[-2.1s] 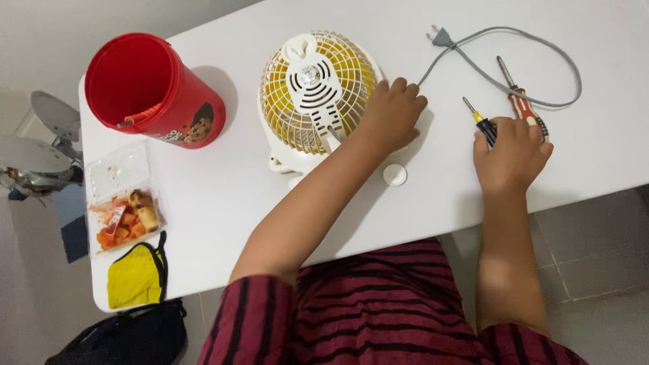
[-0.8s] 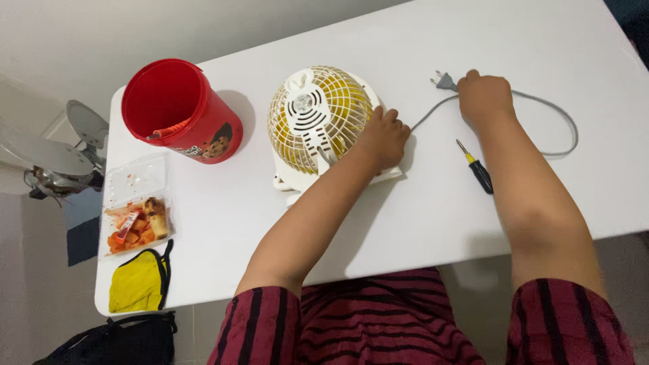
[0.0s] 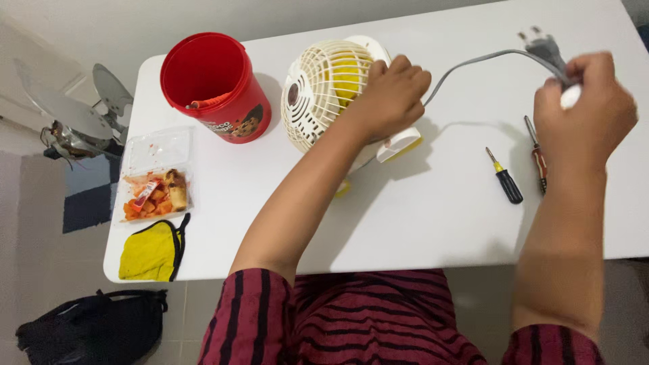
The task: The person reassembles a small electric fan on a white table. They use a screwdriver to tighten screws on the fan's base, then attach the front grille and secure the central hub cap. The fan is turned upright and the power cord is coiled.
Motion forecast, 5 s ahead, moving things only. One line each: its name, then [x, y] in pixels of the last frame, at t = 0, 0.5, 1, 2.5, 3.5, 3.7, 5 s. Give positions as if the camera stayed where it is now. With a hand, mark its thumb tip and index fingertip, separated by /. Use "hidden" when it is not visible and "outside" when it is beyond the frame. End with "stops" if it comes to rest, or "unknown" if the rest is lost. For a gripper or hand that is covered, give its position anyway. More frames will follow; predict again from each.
yellow and blue cartoon fan: [343, 103] [332, 129] [339, 120] [319, 111] [329, 111] stops
round white hub cap: [571, 96] [461, 210] [332, 262] [353, 101] [333, 101] stops
gray power cord with plug: [556, 65] [447, 185] [312, 261] [334, 211] stops
left hand: [415, 105]/[416, 96] [309, 95]/[302, 92] [281, 155]/[291, 151] [312, 145]/[305, 125] [321, 108]/[320, 91] [319, 110]/[321, 93] [318, 113]/[327, 94]
right hand: [562, 98]/[568, 89] [441, 199]/[441, 197] [323, 263]/[322, 253] [348, 120]/[358, 77] [335, 113]/[334, 89] stops

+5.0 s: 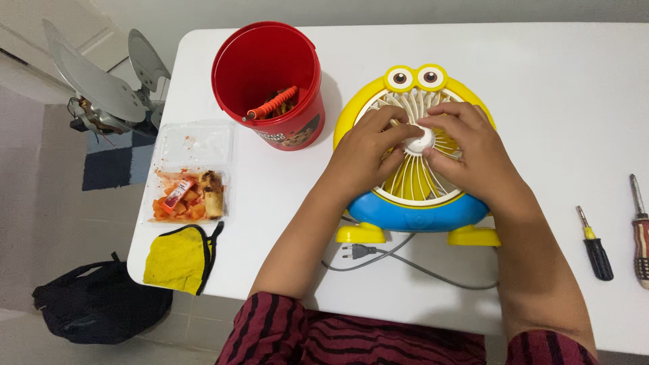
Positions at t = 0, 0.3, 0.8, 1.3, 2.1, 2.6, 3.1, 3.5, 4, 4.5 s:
left hand: [401, 153]/[419, 135] [401, 151]/[420, 132] [400, 153]/[417, 136] [400, 154]/[420, 135] [397, 154]/[421, 135] [398, 157]/[424, 136] [400, 156]/[420, 137] [400, 156]/[421, 137] [398, 153]/[422, 127] [402, 152]/[416, 122]

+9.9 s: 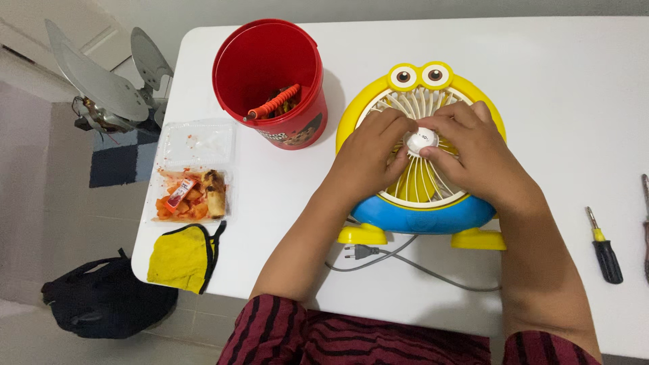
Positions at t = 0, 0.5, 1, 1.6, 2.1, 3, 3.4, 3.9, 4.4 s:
left hand: [406, 152]/[414, 128] [411, 150]/[405, 134] [410, 151]/[403, 136] [413, 152]/[404, 133] [413, 151]/[403, 135] stops

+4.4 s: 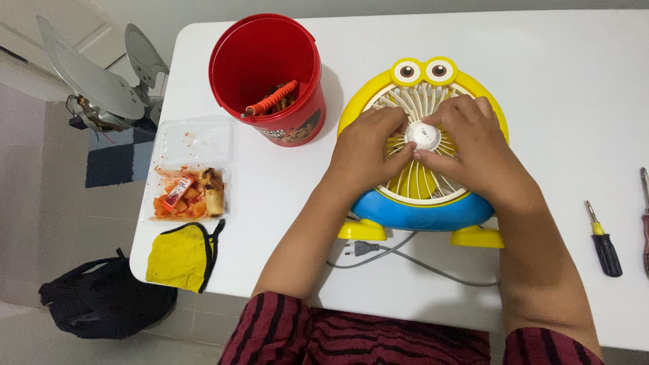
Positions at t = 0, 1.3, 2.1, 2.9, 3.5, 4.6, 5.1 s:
left hand: [412, 147]/[399, 131] [413, 149]/[401, 126] [417, 153]/[407, 124] [416, 149]/[410, 118] [414, 143]/[399, 130] [388, 174]/[378, 123] [388, 175]/[377, 128]
right hand: [420, 157]/[426, 124] [419, 166]/[421, 119] [415, 181]/[418, 128] [414, 178]/[424, 126] [416, 160]/[436, 124] [415, 156]/[425, 123] [408, 146]/[437, 131]

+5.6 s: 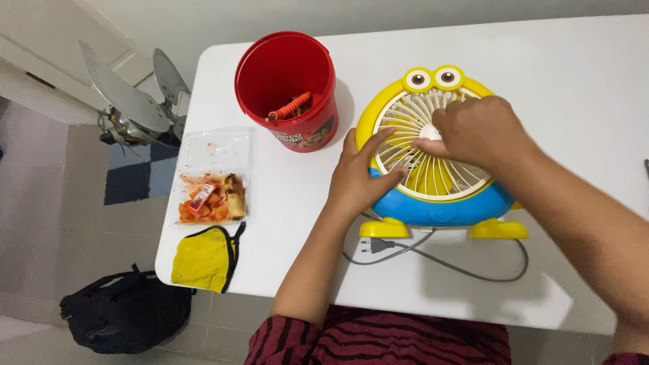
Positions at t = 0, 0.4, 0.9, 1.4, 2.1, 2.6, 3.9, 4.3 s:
round white hub cap: [431, 135] [430, 138] [427, 132] [441, 138] [440, 136] [438, 134] [452, 147] [452, 147]
left hand: [406, 174]/[392, 129] [404, 173]/[390, 129] [403, 170]/[391, 126] [419, 173]/[415, 128] [433, 152]/[430, 128] [431, 152]/[428, 122] [371, 204]/[355, 169] [419, 228]/[383, 155]
right hand: [419, 145]/[452, 129] [424, 150]/[429, 127] [419, 142]/[437, 123] [441, 155]/[453, 129] [441, 152]/[451, 134] [438, 152]/[447, 132] [501, 204]/[531, 167] [457, 203]/[494, 162]

